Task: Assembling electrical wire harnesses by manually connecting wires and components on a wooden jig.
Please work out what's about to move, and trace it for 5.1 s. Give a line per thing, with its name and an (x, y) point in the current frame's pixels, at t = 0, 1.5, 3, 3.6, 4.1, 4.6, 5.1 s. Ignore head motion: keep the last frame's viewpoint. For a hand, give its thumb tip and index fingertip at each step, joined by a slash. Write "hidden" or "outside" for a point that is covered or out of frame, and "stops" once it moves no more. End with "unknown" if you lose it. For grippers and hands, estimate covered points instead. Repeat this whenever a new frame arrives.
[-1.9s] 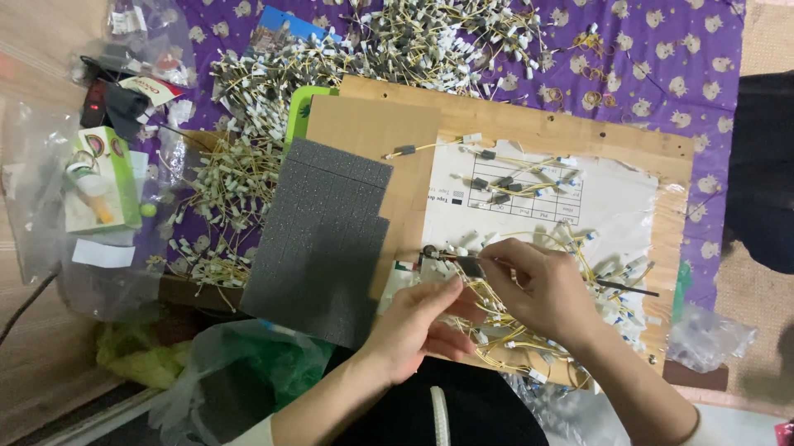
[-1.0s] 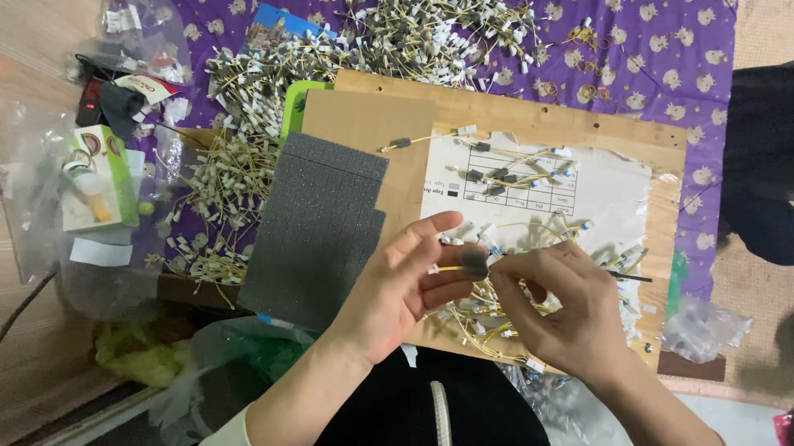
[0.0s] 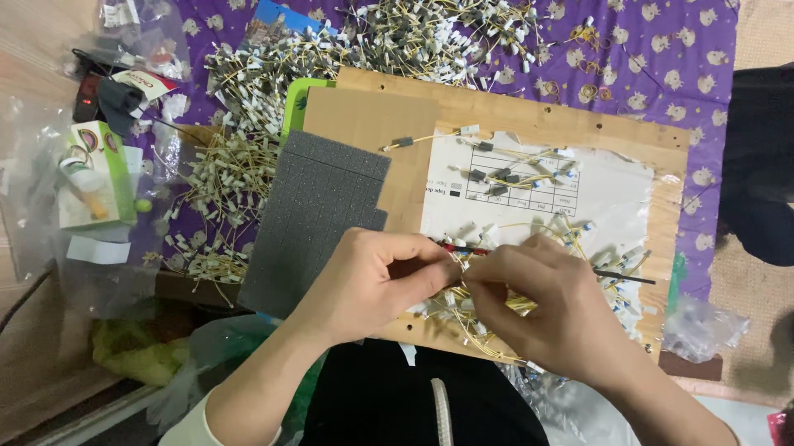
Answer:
yellow wire with white connectors: (463, 266) (451, 299) (465, 312) (475, 180) (498, 183) stops
small gray foam piece: hidden (444, 300) (453, 313) (454, 178) (469, 170) stops
yellow wire with white connectors: hidden hidden hidden hidden hidden (495, 276) (453, 244)
left hand: (456, 271)/(448, 289) (438, 288)/(441, 306) (453, 327)/(467, 298) (397, 228)/(395, 184) (360, 252)/(376, 217) (366, 246)/(362, 228) (372, 226)/(365, 216)
right hand: (475, 287)/(470, 285) (473, 295)/(457, 299) (472, 305)/(473, 318) (472, 193)/(469, 183) (470, 311)/(473, 293) (491, 302)/(484, 291) (464, 252)/(457, 248)

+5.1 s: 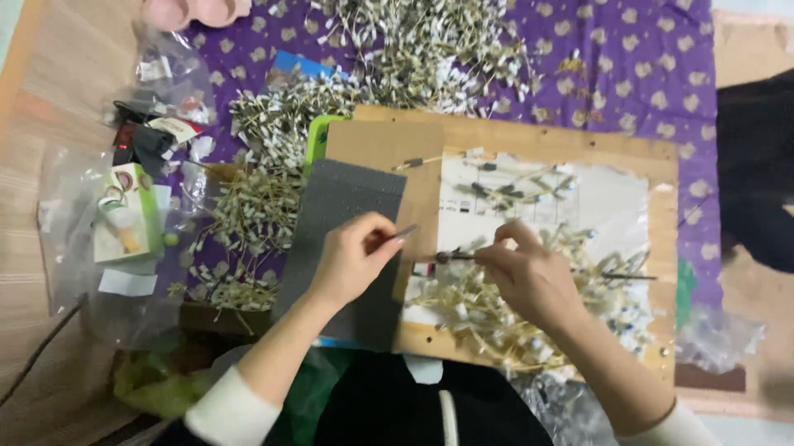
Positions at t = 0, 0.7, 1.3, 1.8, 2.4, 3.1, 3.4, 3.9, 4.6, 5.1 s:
yellow wire with white connectors: (478, 256) (500, 259) (502, 260) (502, 259) (515, 256) (518, 270) (525, 273) (514, 209) hidden hidden
small gray foam piece: (404, 232) (483, 282) (484, 270) (481, 267) (496, 257) (500, 262) (508, 272) (497, 209) (498, 197) (498, 197)
yellow wire with white connectors: hidden hidden hidden hidden hidden hidden hidden hidden (595, 243) (551, 240)
left hand: (401, 243)/(395, 234) (480, 298)/(479, 291) (484, 281)/(476, 277) (483, 278)/(476, 277) (483, 257)/(506, 280) (478, 255)/(484, 230) (518, 297)/(500, 228) (454, 240)/(457, 210) (395, 331)/(398, 315) (403, 286)/(396, 279)
right hand: (488, 263)/(481, 260) (504, 268)/(491, 256) (512, 271)/(493, 258) (511, 271)/(495, 257) (522, 264)/(515, 256) (536, 275)/(526, 274) (529, 281)/(522, 283) (516, 216)/(511, 218) (607, 247)/(596, 244) (559, 245)/(554, 237)

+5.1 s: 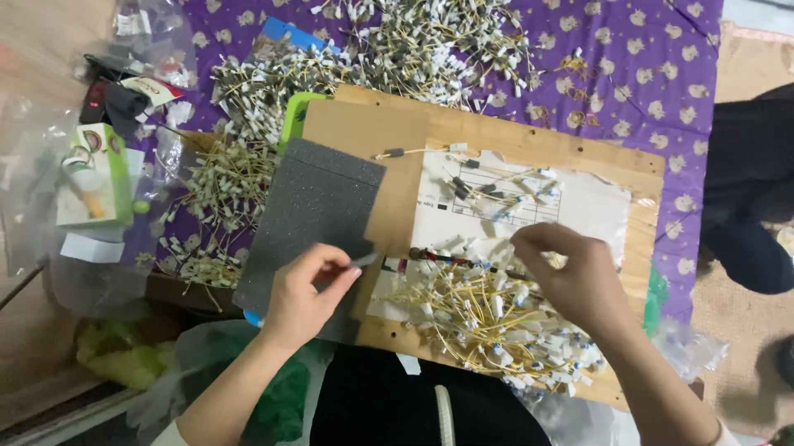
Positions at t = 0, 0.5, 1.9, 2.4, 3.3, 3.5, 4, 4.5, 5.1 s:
yellow wire with white connectors: (509, 242) (480, 235) (454, 260) (454, 260) (456, 260) (466, 258) (464, 270) (468, 290) (495, 250)
small gray foam piece: (363, 260) (359, 243) (442, 275) (444, 269) (445, 268) (451, 246) (450, 267) (455, 289) (481, 222)
left hand: (356, 274)/(349, 267) (348, 254)/(354, 241) (437, 288)/(435, 282) (437, 280)/(435, 277) (442, 279)/(441, 293) (423, 252)/(457, 264) (449, 280)/(443, 226) (459, 306)/(451, 229) (353, 318)/(358, 293)
right hand: (516, 248)/(512, 238) (484, 249)/(472, 233) (466, 270)/(456, 260) (465, 272)/(454, 258) (463, 271)/(462, 266) (477, 267)/(471, 264) (478, 287)/(471, 279) (470, 294)/(483, 309) (496, 243)/(486, 241)

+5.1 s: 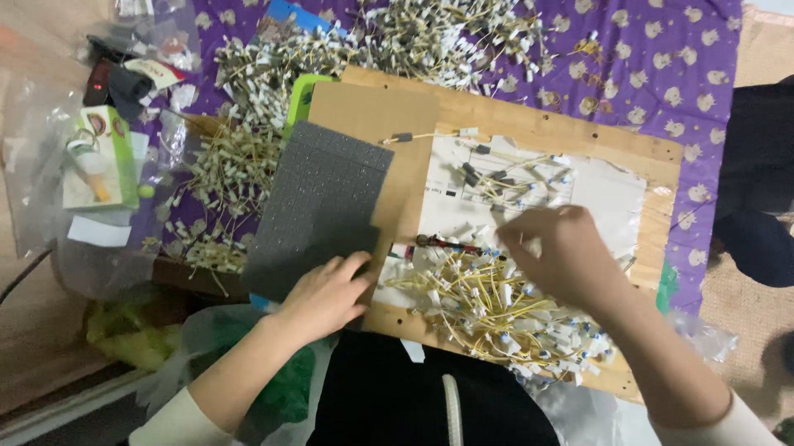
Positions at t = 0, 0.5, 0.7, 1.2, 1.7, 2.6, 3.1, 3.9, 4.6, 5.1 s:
yellow wire with white connectors: (508, 243) (525, 217) (525, 217) (525, 217) (525, 217) (525, 217) (525, 217) (525, 217) hidden hidden
yellow wire with white connectors: hidden (487, 257) (480, 233) (454, 245) (467, 249) (468, 248) (469, 242) (478, 250) (515, 219) (515, 219)
small gray foam piece: hidden hidden hidden hidden (436, 269) (453, 256) (454, 228) (465, 247) (491, 221) (491, 221)
left hand: (361, 309)/(366, 284) (357, 326)/(361, 310) (356, 332)/(356, 321) (345, 392)/(329, 372) (436, 284)/(426, 255) (453, 259)/(446, 261) (428, 230)/(465, 246) (422, 222)/(442, 194) (361, 258)/(375, 239) (358, 264)/(366, 254)
right hand: (509, 236)/(498, 234) (498, 266)/(490, 265) (490, 240)/(480, 241) (456, 247)/(445, 251) (469, 256)/(458, 238) (471, 258)/(464, 242) (476, 248)/(476, 245) (488, 254)/(482, 258) (508, 222)/(511, 192) (470, 284)/(468, 285)

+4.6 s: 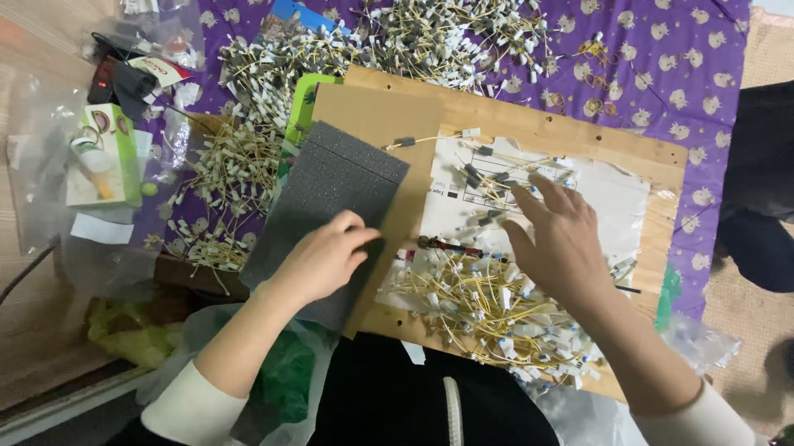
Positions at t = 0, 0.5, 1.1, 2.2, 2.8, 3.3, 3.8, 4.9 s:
yellow wire with white connectors: hidden (471, 273) (472, 230) (468, 248) (467, 246) (468, 248) (468, 249) (484, 270)
small gray foam piece: hidden hidden (395, 242) (454, 257) (451, 256) (457, 259) (454, 257) (469, 263)
left hand: (360, 257)/(374, 237) (358, 262)/(366, 252) (387, 249)/(380, 243) (450, 267)/(444, 263) (448, 269)/(443, 266) (452, 275)/(446, 271) (457, 256)/(448, 259) (438, 242)/(453, 217)
right hand: (509, 222)/(512, 192) (469, 284)/(467, 285) (472, 232)/(465, 231) (471, 257)/(461, 240) (473, 257)/(463, 239) (471, 256)/(458, 237) (475, 258)/(462, 237) (496, 276)/(484, 274)

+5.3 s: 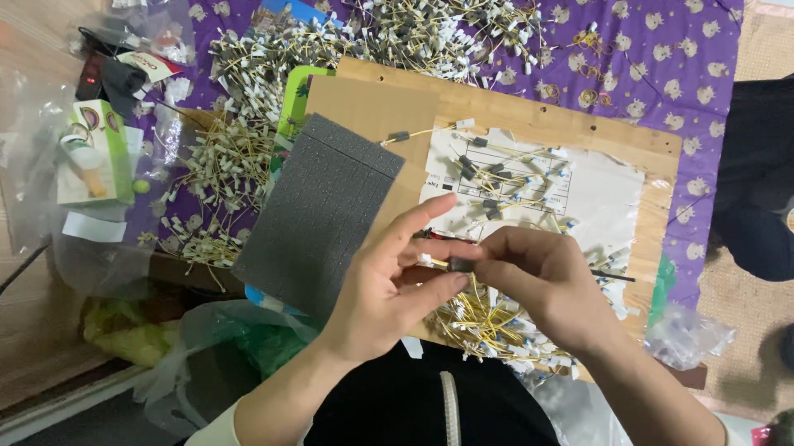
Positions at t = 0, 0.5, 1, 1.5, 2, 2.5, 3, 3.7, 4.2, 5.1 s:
yellow wire with white connectors: (474, 266) (519, 205) (519, 205) (519, 205) hidden hidden hidden hidden hidden hidden
small gray foam piece: (460, 264) (493, 204) (493, 204) (493, 204) hidden hidden hidden hidden hidden hidden
yellow wire with white connectors: hidden hidden hidden (517, 221) (517, 176) (453, 228) (456, 232) (458, 234) (460, 231) (471, 233)
small gray foam piece: hidden hidden hidden hidden (383, 148) (361, 166) (432, 249) (439, 243) (445, 220) (458, 232)
left hand: (463, 282)/(452, 201) (385, 177)/(407, 161) (378, 181)/(382, 170) (378, 180)/(375, 169) (377, 159)/(371, 149) (359, 180)/(351, 166) (431, 258)/(429, 256) (443, 238)/(434, 242) (409, 208)/(454, 228) (447, 262)/(440, 180)
right hand: (476, 266)/(472, 272) (523, 196)/(528, 166) (496, 257)/(493, 247) (513, 235)/(516, 219) (530, 176)/(530, 161) (456, 228)/(453, 220) (463, 243)/(457, 224) (464, 247)/(461, 229) (467, 245)/(465, 241) (474, 239)/(475, 254)

